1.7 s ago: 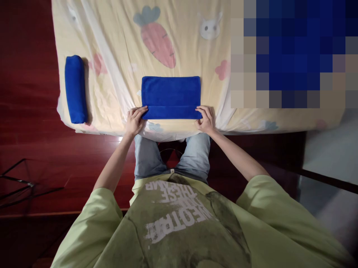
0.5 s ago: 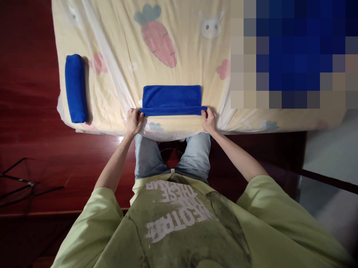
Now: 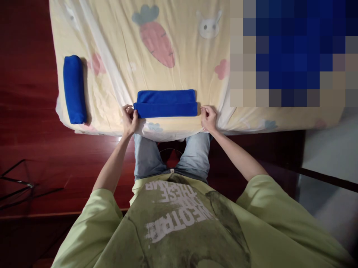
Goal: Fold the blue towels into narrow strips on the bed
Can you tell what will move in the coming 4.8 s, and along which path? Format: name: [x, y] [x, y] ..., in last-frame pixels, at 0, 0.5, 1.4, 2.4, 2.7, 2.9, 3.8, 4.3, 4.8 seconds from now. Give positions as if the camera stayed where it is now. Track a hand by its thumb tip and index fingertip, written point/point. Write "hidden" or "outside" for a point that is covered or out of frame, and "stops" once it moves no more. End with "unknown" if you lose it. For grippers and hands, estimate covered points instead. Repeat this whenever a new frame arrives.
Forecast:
folded blue towel: [166, 104] [166, 105] [165, 102] [165, 108] [163, 108] [165, 111] [142, 110] [75, 106] [75, 100]
right hand: [203, 108]/[199, 109] [202, 109]/[200, 108] [195, 112]/[190, 105] [194, 106]/[194, 109] [191, 103]/[193, 103] [192, 106]/[189, 103] [175, 91]/[168, 90] [92, 71]/[84, 71] [84, 72]/[80, 70]

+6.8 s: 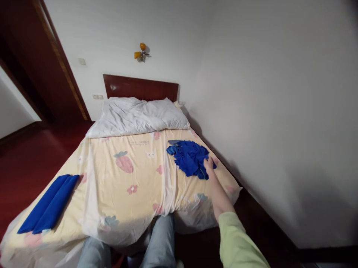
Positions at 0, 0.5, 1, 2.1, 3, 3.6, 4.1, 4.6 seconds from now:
blue towel with white tag: [196, 158] [220, 125] [169, 179] [130, 232] outside [102, 257] [113, 240] [165, 232]
right hand: [203, 157]/[204, 152] [230, 90]/[230, 78] [181, 131]/[173, 132] [142, 188]/[133, 188] [117, 214]/[109, 211] [41, 237]/[39, 233] [115, 204]/[117, 205] unknown

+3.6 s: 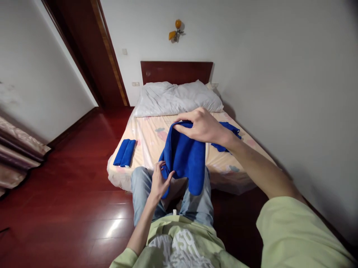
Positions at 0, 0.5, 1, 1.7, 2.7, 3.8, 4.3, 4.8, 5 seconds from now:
blue towel with white tag: [185, 156] [189, 150] [211, 165] [206, 170] [207, 161] [177, 146] [175, 153] [175, 153] [174, 144]
left hand: [173, 171]/[166, 162] [161, 160]/[163, 156] [128, 172]/[134, 164] [208, 161]/[209, 153] [151, 161]/[151, 166] [113, 141]/[120, 130] [112, 143]/[119, 143] [125, 136]/[127, 139] [131, 128]/[133, 130]
right hand: [176, 125]/[171, 126] [201, 121]/[199, 124] unknown

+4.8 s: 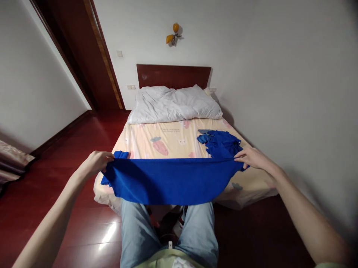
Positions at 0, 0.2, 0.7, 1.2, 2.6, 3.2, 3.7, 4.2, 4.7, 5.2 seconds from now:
blue towel with white tag: [172, 179] [171, 165] [171, 139] [168, 165] [169, 170] [170, 171] [170, 164] stops
left hand: [111, 159]/[114, 161] [121, 147]/[123, 148] [127, 145]/[129, 143] [133, 181]/[136, 181] [151, 174]/[155, 174] [136, 156]/[136, 157] [143, 150]/[140, 146] [141, 170]/[137, 165] [142, 189]/[144, 188] [142, 189]/[144, 190]
right hand: [233, 159]/[234, 158] [222, 146]/[224, 146] [217, 144]/[215, 141] [209, 175]/[208, 176] [204, 165]/[203, 163] [200, 152]/[200, 153] [199, 150]/[202, 147] [205, 167]/[206, 164] [176, 181]/[177, 181] [173, 177]/[173, 178]

